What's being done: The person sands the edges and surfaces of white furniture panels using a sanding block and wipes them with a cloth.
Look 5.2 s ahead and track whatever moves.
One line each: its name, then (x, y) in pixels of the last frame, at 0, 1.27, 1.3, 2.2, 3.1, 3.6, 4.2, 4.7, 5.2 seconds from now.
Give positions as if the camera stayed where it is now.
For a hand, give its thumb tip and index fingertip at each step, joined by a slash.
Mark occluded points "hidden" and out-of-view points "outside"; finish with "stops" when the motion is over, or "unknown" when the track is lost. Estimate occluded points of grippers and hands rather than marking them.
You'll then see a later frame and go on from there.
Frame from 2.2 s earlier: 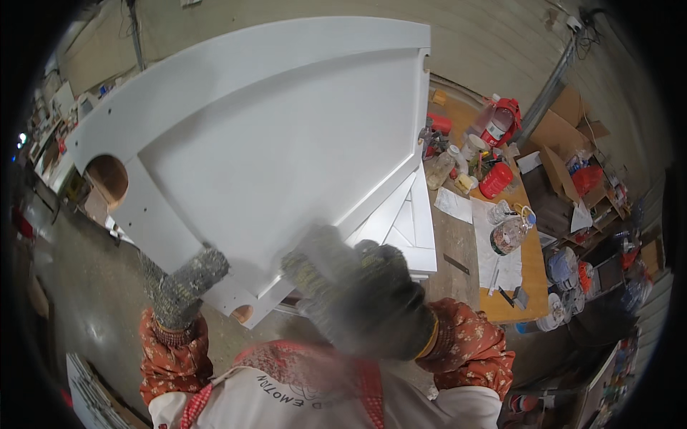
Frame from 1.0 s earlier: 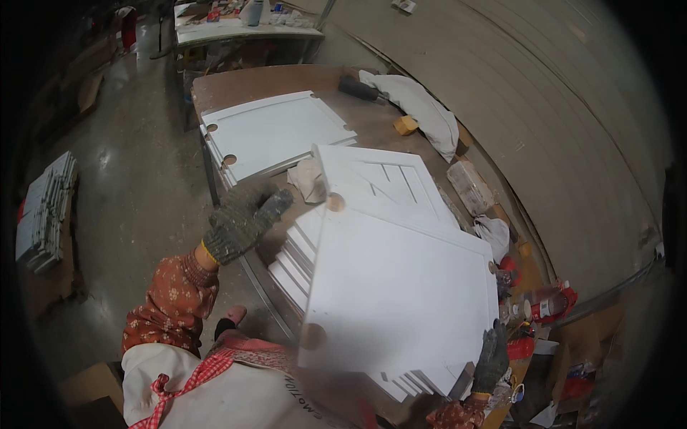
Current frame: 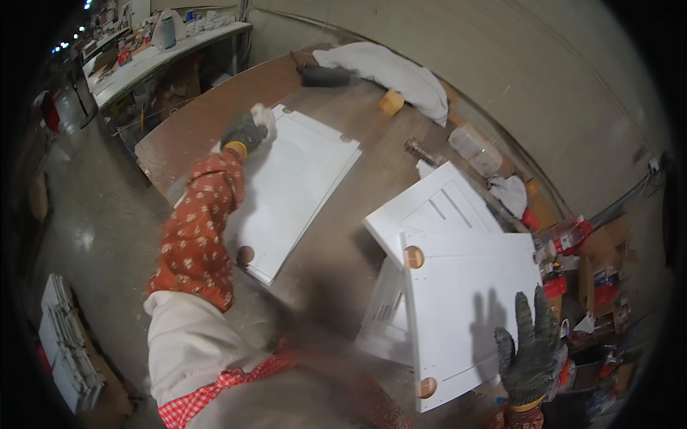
white cabinet door panel: (474, 311) (474, 311) (474, 311) (496, 311) (485, 311) (475, 306) (488, 278) (495, 244) (482, 220)
off-white wiping cloth: (263, 121) (406, 272) (404, 273) (534, 293) (429, 213) (554, 225) (589, 311) (445, 342) (542, 311)
left hand: (272, 123)/(263, 120) (448, 323)/(450, 299) (450, 327)/(452, 302) (406, 344)/(418, 323) (405, 353)/(415, 330) (342, 328)/(354, 312) (338, 308)/(342, 285) (337, 314)/(336, 295) (331, 320)/(333, 301)
right hand: (515, 336)/(533, 308) (421, 337)/(420, 305) (426, 341)/(424, 309) (523, 311)/(528, 293) (449, 226)/(443, 189) (550, 242)/(556, 218) (590, 329)/(595, 301) (443, 339)/(455, 319) (532, 317)/(536, 314)

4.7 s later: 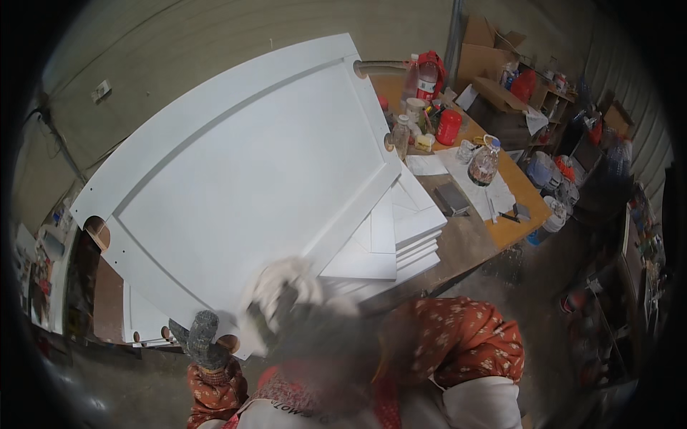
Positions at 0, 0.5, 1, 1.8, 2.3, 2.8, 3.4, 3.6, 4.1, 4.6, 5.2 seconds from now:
white cabinet door panel: (247, 193) (235, 186) (239, 177) (226, 163) (248, 172) (299, 247) (299, 221) stops
off-white wiping cloth: (279, 292) (383, 181) (407, 134) (315, 215) (416, 157) (458, 161) (452, 169) (249, 294) (473, 182) (477, 228) (454, 206)
left hand: (221, 328)/(206, 317) (232, 333)/(217, 321) (210, 306)/(200, 297) (193, 297)/(183, 280) (186, 265)/(173, 248) (195, 266)/(195, 250) (198, 263)/(201, 245) (195, 266)/(201, 244) (195, 258)/(205, 236) (272, 356)/(262, 314) (380, 260)/(355, 233)
right hand: (281, 289)/(270, 269) (377, 196)/(380, 190) (418, 145)/(421, 133) (282, 231)/(288, 230) (409, 150)/(415, 135) (462, 180)/(470, 154) (449, 195)/(449, 161) (309, 281)/(281, 247) (483, 198)/(486, 175) (482, 235)/(495, 218) (471, 150)/(470, 138)

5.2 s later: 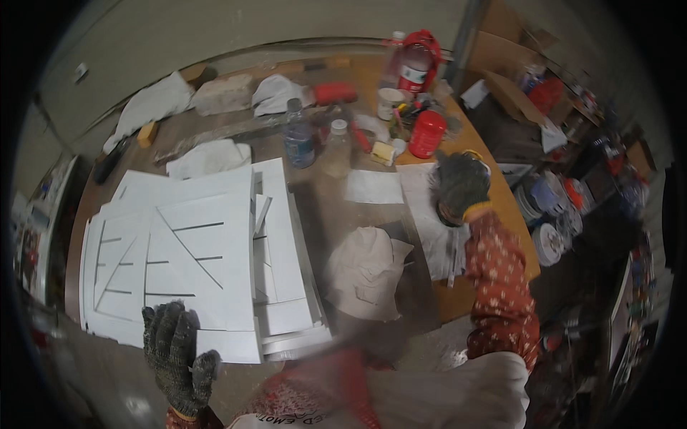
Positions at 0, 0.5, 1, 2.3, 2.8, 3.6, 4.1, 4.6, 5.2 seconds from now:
small shiny scraper: hidden hidden hidden (269, 332) (234, 318) (261, 341) (278, 334) (254, 345) (240, 347)
left hand: (204, 352)/(185, 314) (207, 347)/(194, 332) (211, 347)/(194, 338) (193, 363)/(183, 342) (193, 360)/(180, 341) (193, 365)/(176, 343) (198, 367)/(182, 341) (197, 372)/(183, 348) (190, 371)/(182, 352)
right hand: (440, 174)/(444, 156) (461, 139)/(462, 132) (449, 128)/(448, 126) (276, 318)/(253, 314) (248, 317)/(220, 296) (295, 360)/(246, 330) (336, 369)/(261, 330) (298, 378)/(244, 330) (266, 353)/(225, 323)

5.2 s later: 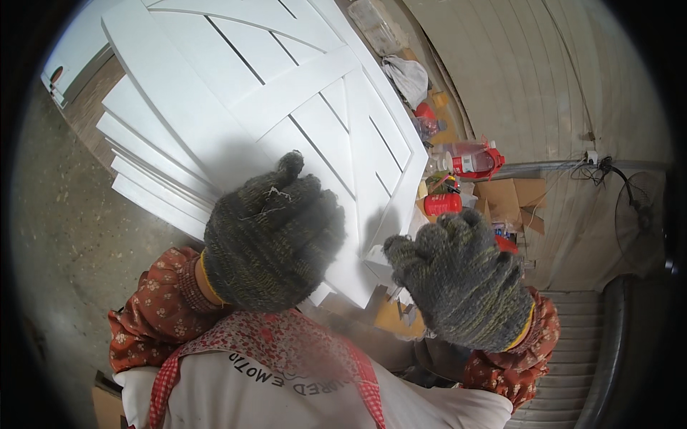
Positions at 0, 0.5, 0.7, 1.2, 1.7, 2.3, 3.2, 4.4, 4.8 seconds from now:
small shiny scraper: (378, 255) (386, 231) (383, 232) (373, 236) (372, 247) (379, 249) (374, 249) hidden hidden
left hand: (318, 248)/(333, 225) (322, 247)/(343, 224) (312, 245)/(335, 221) (314, 238)/(339, 221) (318, 243)/(339, 216) (309, 234)/(335, 215) (297, 237)/(325, 213) (300, 235)/(313, 209) (285, 223)/(296, 193)
right hand: (419, 275)/(408, 240) (420, 248)/(399, 204) (404, 255)/(379, 213) (467, 220)/(424, 190) (406, 257)/(394, 224) (399, 256)/(405, 244) (389, 256)/(393, 241) (469, 258)/(465, 251) (445, 234)/(447, 235)

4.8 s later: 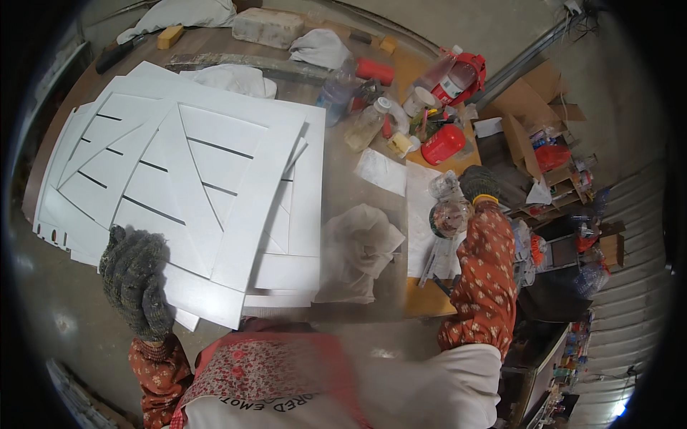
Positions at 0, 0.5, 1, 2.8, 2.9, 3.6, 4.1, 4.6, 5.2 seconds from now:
off-white wiping cloth: (360, 252) (352, 243) (305, 232) (335, 324) (347, 314) (130, 313) (161, 278) (205, 216) (206, 227)
left hand: (153, 276)/(157, 246) (145, 275)/(147, 252) (150, 275)/(155, 248) (154, 273)/(149, 246) (153, 273)/(151, 246) (98, 316)/(106, 264) (180, 304)/(189, 259) (211, 233)/(215, 205) (183, 267)/(206, 226)
right hand: (464, 174)/(469, 175) (369, 227)/(372, 202) (358, 210)/(349, 190) (307, 302)/(285, 296) (327, 293)/(307, 286) (130, 156)/(139, 124) (217, 110)/(229, 98) (215, 114)/(227, 99) (215, 111)/(222, 98)

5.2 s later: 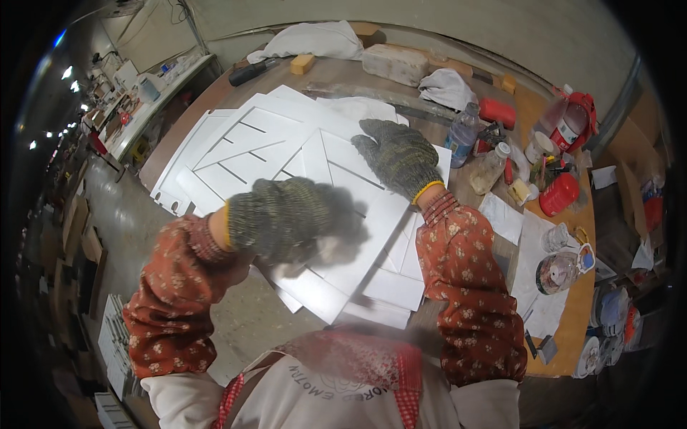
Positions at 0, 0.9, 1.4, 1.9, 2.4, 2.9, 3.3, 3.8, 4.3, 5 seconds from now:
white cabinet door panel: (292, 172) (292, 172) (292, 172) (292, 172) (292, 172) (301, 192) (286, 193) (279, 192) (274, 193) (274, 197)
off-white wiping cloth: (333, 238) (200, 297) (181, 318) (517, 204) (471, 281) (471, 281) hidden hidden hidden hidden
thin dark metal blade: hidden (492, 299) (492, 299) hidden hidden hidden hidden (312, 251) (301, 265) (300, 269)
left hand: (308, 263)/(338, 236) (194, 290)/(191, 274) (201, 299)/(185, 269) (541, 241)/(557, 186) (294, 139)/(293, 96) (253, 205)/(224, 171) (234, 198)/(220, 154) (241, 190)/(228, 151) (237, 194)/(227, 156) (236, 196)/(227, 157)
right hand: (357, 139)/(364, 129) (331, 332)/(320, 315) (471, 323)/(484, 307) (448, 311)/(468, 296) (442, 354)/(449, 333) (472, 344)/(475, 327) (427, 299)/(409, 268) (340, 248)/(326, 243) (330, 264)/(315, 256) (324, 259)/(314, 248)

